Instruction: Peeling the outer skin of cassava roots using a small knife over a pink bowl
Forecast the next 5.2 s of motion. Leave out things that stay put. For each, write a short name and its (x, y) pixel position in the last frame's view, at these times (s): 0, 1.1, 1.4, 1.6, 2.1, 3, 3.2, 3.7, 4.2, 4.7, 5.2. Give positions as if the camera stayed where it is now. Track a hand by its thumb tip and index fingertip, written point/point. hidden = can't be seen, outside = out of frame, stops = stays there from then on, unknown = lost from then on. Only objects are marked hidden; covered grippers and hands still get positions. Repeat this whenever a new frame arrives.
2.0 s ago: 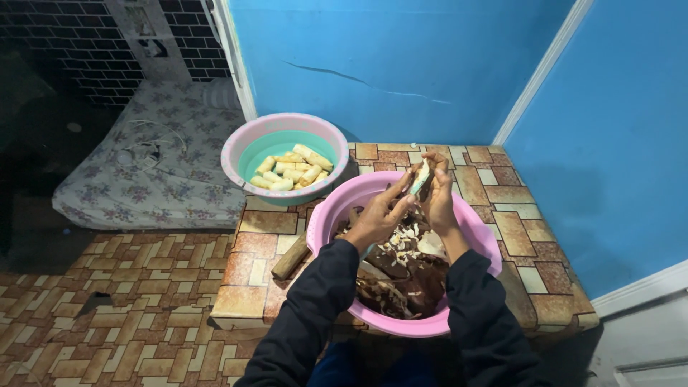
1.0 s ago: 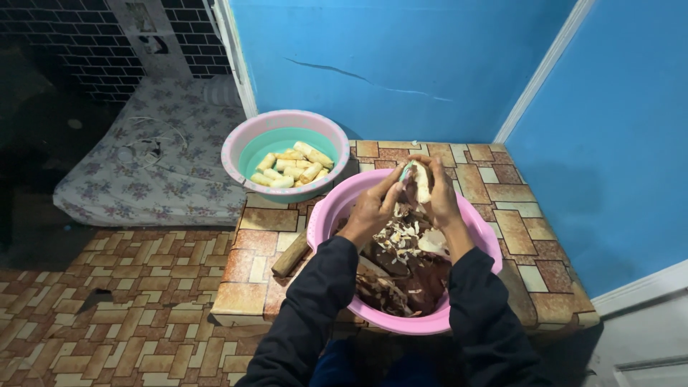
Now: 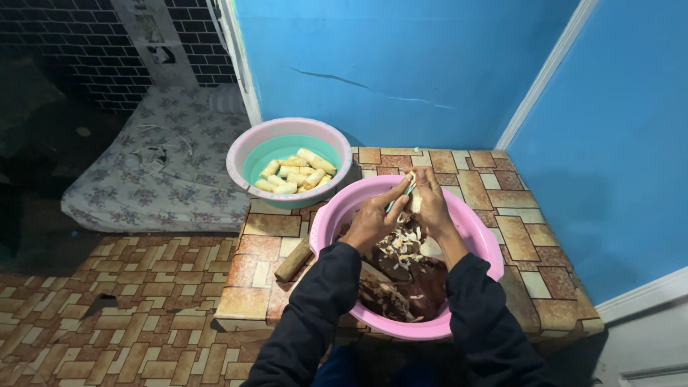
small teal knife: (402, 195) (402, 195) (403, 194) (405, 188) (409, 197) (402, 191) (421, 202) (420, 198) (422, 197) (420, 197) (419, 203)
partly peeled cassava piece: (416, 195) (417, 197) (422, 200) (422, 195) (432, 186) (431, 185) (433, 182) (433, 181) (429, 182) (426, 185) (427, 191)
left hand: (405, 200)/(412, 179) (407, 199)/(411, 175) (404, 200)/(411, 181) (403, 197)/(409, 176) (413, 205)/(414, 178) (404, 202)/(408, 171) (417, 212)/(418, 178) (420, 211)/(424, 188) (415, 212)/(420, 184) (416, 209)/(423, 190) (417, 214)/(426, 192)
right hand: (420, 169)/(408, 171) (418, 172)/(406, 176) (415, 173)/(407, 180) (425, 166)/(410, 178) (444, 163)/(422, 161) (440, 163)/(426, 161) (456, 160)/(431, 159) (457, 167)/(437, 159) (453, 167)/(430, 159) (444, 165)/(418, 168) (453, 165)/(413, 173)

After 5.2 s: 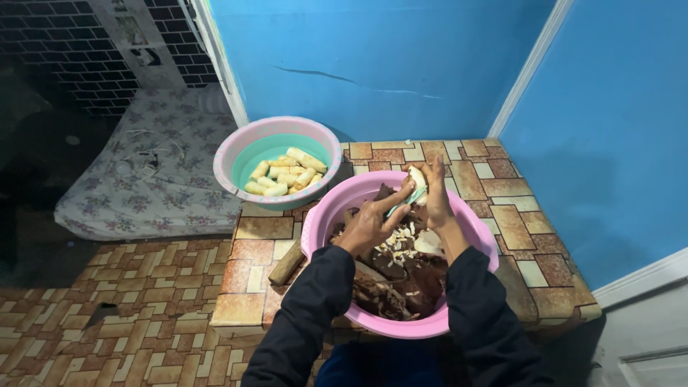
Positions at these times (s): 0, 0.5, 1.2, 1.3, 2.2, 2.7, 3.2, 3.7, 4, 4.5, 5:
small teal knife: (410, 199) (392, 183) (406, 191) (407, 191) (404, 190) (396, 190) (401, 189) (395, 193) (396, 189) (404, 195) (415, 188)
partly peeled cassava piece: (418, 185) (417, 187) (411, 178) (411, 179) (407, 184) (408, 192) (407, 193) (408, 195) (415, 194) (423, 183) (429, 180)
left hand: (408, 210)/(416, 187) (388, 197)/(392, 174) (402, 204)/(404, 176) (402, 204)/(405, 179) (400, 202)/(397, 176) (396, 198)/(401, 177) (399, 199)/(397, 167) (399, 199)/(401, 174) (394, 198)/(400, 176) (400, 208)/(405, 179) (402, 206)/(413, 186)
right hand: (443, 157)/(403, 167) (441, 153)/(401, 169) (424, 166)/(411, 159) (418, 167)/(410, 161) (420, 166)/(395, 162) (408, 167)/(396, 170) (414, 167)/(392, 169) (409, 166)/(394, 171) (407, 169)/(397, 175) (440, 154)/(407, 159) (445, 154)/(417, 154)

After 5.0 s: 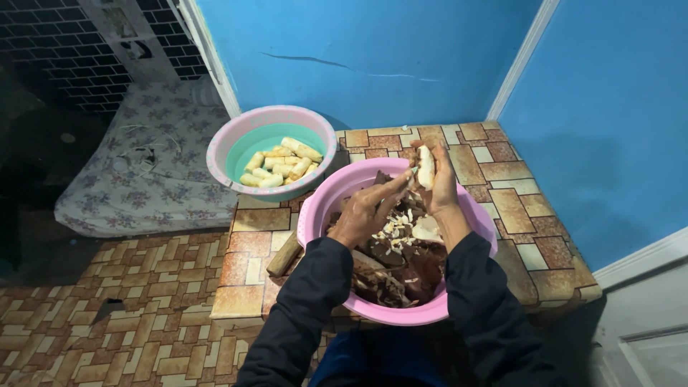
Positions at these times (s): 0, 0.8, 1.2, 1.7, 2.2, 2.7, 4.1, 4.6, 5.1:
small teal knife: (410, 177) (401, 180) (396, 188) (311, 186) (206, 212) (280, 189) (416, 185) (412, 182) (414, 192)
left hand: (397, 196)/(407, 175) (398, 200)/(398, 190) (396, 205)/(401, 178) (306, 141)/(289, 117) (184, 187)/(184, 186) (269, 132)/(263, 123) (412, 200)/(416, 173) (405, 194)/(412, 172) (409, 205)/(418, 174)
right hand: (440, 140)/(412, 142) (444, 138)/(420, 139) (450, 141)/(433, 144) (442, 139)/(431, 143) (438, 138)/(428, 144) (441, 141)/(428, 145) (448, 143)/(423, 143) (448, 146)/(428, 143) (455, 144)/(417, 138)

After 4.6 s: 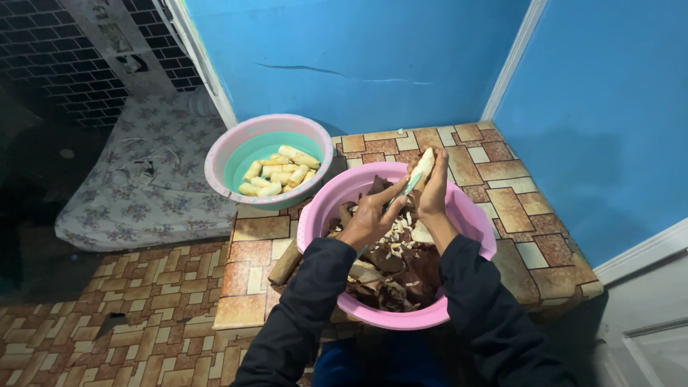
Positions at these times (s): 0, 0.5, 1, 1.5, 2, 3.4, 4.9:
small teal knife: (411, 186) (413, 196) (413, 194) (395, 202) (408, 189) (405, 188) (402, 191)
partly peeled cassava piece: (424, 169) (422, 169) (419, 172) (418, 171) (415, 168) (411, 172) (409, 172)
right hand: (445, 149)/(425, 147) (451, 147)/(414, 143) (436, 143)/(402, 155) (428, 145)/(407, 158) (426, 151)/(407, 141) (422, 158)/(406, 148) (435, 156)/(402, 148)

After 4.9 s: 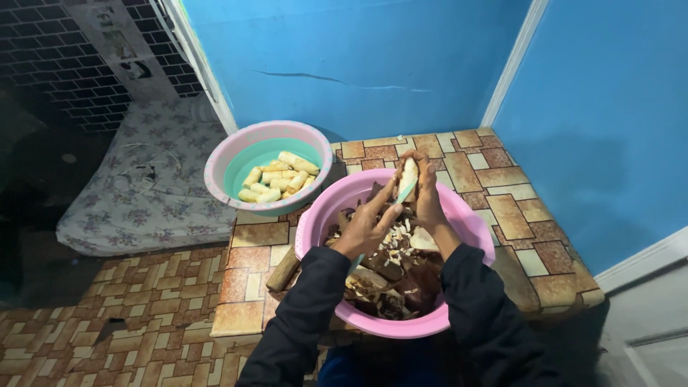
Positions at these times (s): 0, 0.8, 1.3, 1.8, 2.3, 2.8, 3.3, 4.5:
small teal knife: (401, 198) (393, 187) (398, 193) (394, 189) (394, 191) (387, 187) (394, 192) (381, 186)
partly peeled cassava piece: (409, 178) (405, 184) (402, 183) (403, 187) (398, 185) (399, 189) (398, 186) (405, 194)
left hand: (403, 207)/(402, 171) (388, 202)/(394, 177) (392, 208)/(394, 179) (389, 204)/(396, 181) (390, 202)/(390, 168) (380, 197)/(389, 175) (390, 204)/(392, 176) (378, 200)/(381, 173)
right hand: (434, 163)/(401, 155) (417, 160)/(396, 160) (410, 166)/(395, 162) (414, 162)/(397, 164) (412, 168)/(388, 163) (414, 166)/(393, 165) (403, 170)/(387, 171) (398, 168)/(391, 175)

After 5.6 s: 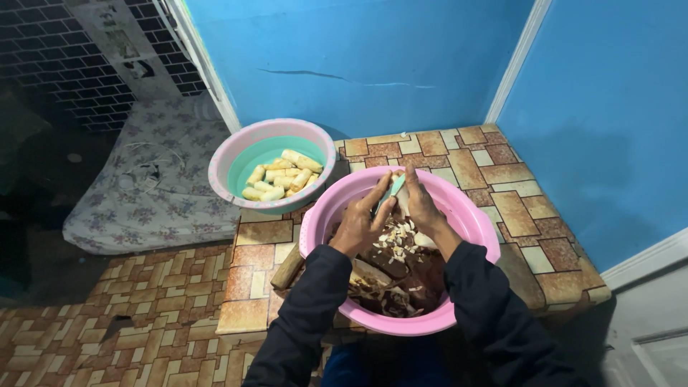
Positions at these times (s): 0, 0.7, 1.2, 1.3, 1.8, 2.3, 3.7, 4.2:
small teal knife: (394, 188) (390, 188) (403, 195) (401, 195) (402, 195) (399, 194) (398, 191) (382, 179)
partly peeled cassava piece: (402, 193) (407, 185) (414, 176) (413, 175) (404, 178) (402, 180) (408, 177) (410, 178)
left hand: (394, 203)/(394, 172) (384, 202)/(393, 178) (401, 204)/(405, 167) (400, 206)/(403, 167) (398, 209)/(402, 174) (395, 206)/(402, 177) (391, 206)/(398, 181) (380, 197)/(384, 170)
right hand: (409, 163)/(388, 185) (427, 155)/(397, 173) (438, 157)/(407, 162) (432, 160)/(406, 159) (408, 170)/(398, 147) (404, 167)/(389, 158) (403, 169)/(397, 158) (409, 162)/(401, 157)

